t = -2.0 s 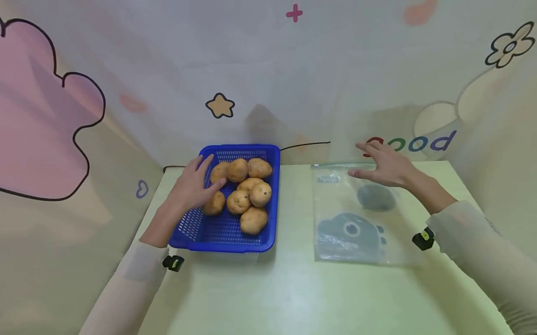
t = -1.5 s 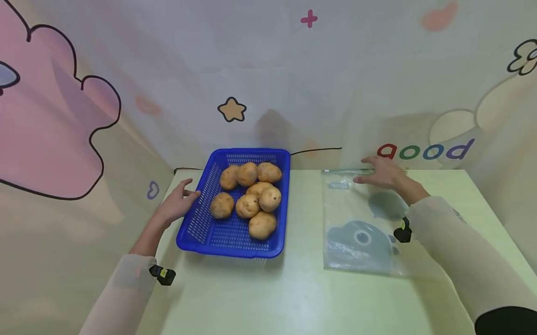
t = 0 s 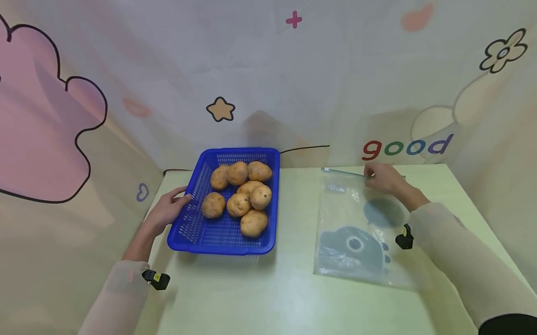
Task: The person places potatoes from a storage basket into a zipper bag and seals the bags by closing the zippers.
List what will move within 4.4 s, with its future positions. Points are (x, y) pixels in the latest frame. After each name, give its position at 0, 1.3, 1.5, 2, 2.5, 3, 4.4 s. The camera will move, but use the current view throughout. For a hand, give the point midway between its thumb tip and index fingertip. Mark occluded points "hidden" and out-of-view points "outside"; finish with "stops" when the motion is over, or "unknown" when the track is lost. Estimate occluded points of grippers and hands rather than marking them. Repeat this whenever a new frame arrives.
clear zipper bag: (363, 226) (310, 208) (307, 208) (307, 209) (322, 184) (328, 188) (338, 205)
round pale potato: (261, 197) (261, 197) (261, 197) (261, 197) (261, 197) (261, 197) (303, 173)
left hand: (198, 189) (200, 191) (198, 183) (270, 171) (273, 170) (274, 177) (305, 172)
right hand: (362, 178) (299, 175) (296, 176) (299, 176) (342, 163) (339, 159) (328, 170)

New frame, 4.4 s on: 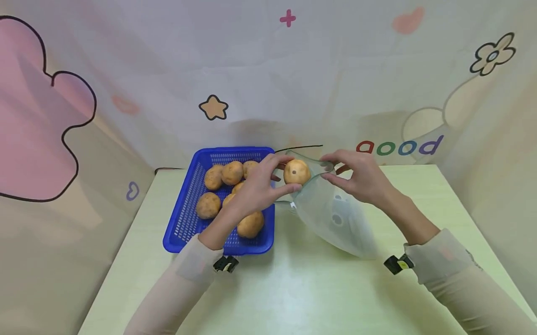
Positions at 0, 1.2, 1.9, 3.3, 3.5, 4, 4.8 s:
round pale potato: (296, 173) (332, 215) stops
plump yellow potato: (250, 224) (251, 220) (260, 184) (311, 209) stops
golden potato: (230, 202) (230, 202) (230, 202) (240, 211) (242, 191) (288, 179) (293, 190)
oval yellow potato: (239, 189) (239, 189) (239, 189) (239, 189) (239, 189) (245, 191) (249, 193)
left hand: (298, 171) (258, 217) (261, 186) (246, 203) (250, 188) (290, 175) (251, 181)

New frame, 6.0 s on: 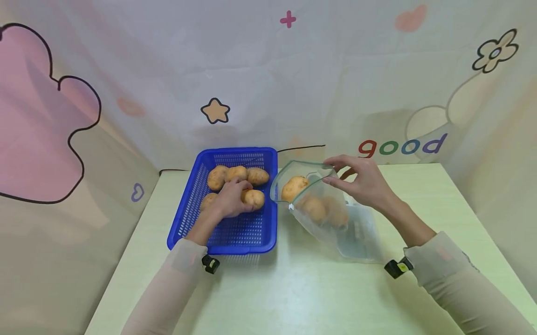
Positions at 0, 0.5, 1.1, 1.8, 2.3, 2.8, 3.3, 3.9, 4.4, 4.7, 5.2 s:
oval yellow potato: (253, 199) (278, 176) (305, 176) (334, 203) (334, 203) (334, 203) (334, 203) hidden hidden hidden hidden
oblong tan potato: (237, 175) (237, 175) (237, 175) (237, 175) (224, 230) (240, 209) (291, 176) (319, 206) stops
left hand: (258, 196) (282, 176) (307, 175) (251, 197) (233, 222) (246, 203) (294, 176) (303, 175) (264, 151) (261, 163) (261, 174)

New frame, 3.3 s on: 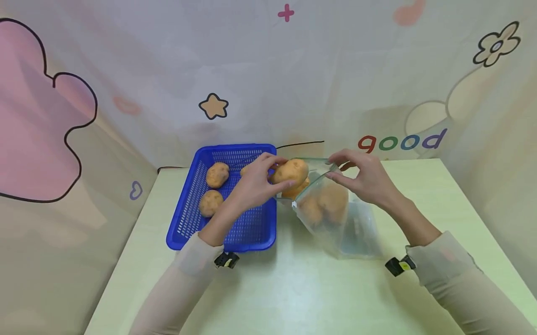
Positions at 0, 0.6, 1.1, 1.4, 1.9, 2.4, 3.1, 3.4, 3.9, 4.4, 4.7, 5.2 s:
oblong tan potato: (290, 173) (318, 203) stops
long brownish potato: (251, 171) (251, 171) (251, 171) (251, 171) (256, 173) (257, 167) (290, 162) (302, 172) (316, 174) stops
left hand: (293, 173) (302, 171) (263, 147) (260, 160) (260, 171) (259, 166) (290, 165) (303, 173) (291, 172) (236, 160) (229, 158) (228, 171)

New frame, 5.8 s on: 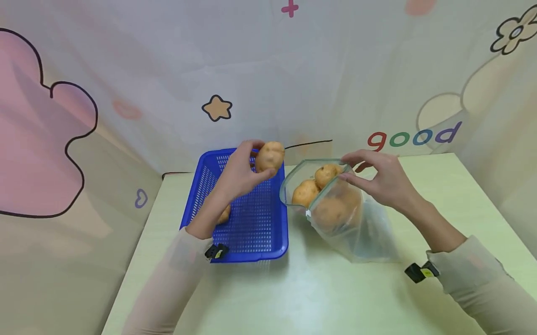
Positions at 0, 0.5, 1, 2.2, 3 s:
clear zipper bag: (339, 209) (342, 210) (342, 210) (348, 217) (366, 205)
mottled potato: (269, 158) (306, 185) (306, 190) (305, 193) (340, 189)
left hand: (272, 159) (308, 183) (299, 186) (299, 194) (315, 188)
right hand: (339, 171) (339, 170) (339, 171) (337, 176) (384, 162)

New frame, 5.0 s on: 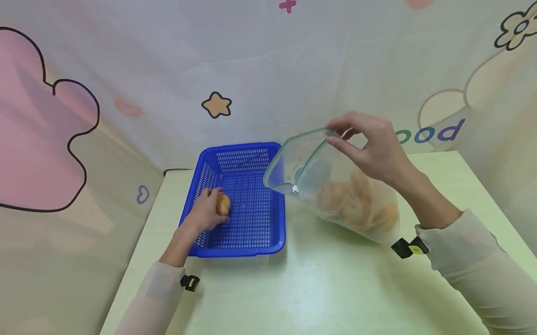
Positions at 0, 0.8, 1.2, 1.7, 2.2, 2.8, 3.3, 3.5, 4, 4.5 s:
clear zipper bag: (334, 188) (340, 193) (346, 194) (345, 193) (351, 172) (355, 177) (356, 178) (359, 186) (346, 190) (354, 196)
round brownish potato: (221, 205) (273, 149) (301, 154) (318, 184) (322, 167) (334, 161) (363, 172) (370, 177) hidden hidden
left hand: (230, 199) (275, 152) (303, 155) (283, 166) (308, 134) (347, 189) (340, 208) (335, 209) (289, 154) (302, 149)
right hand: (326, 138) (330, 145) (345, 155) (355, 148) (404, 131) (402, 149) (392, 114) (385, 117) (418, 149) (398, 139)

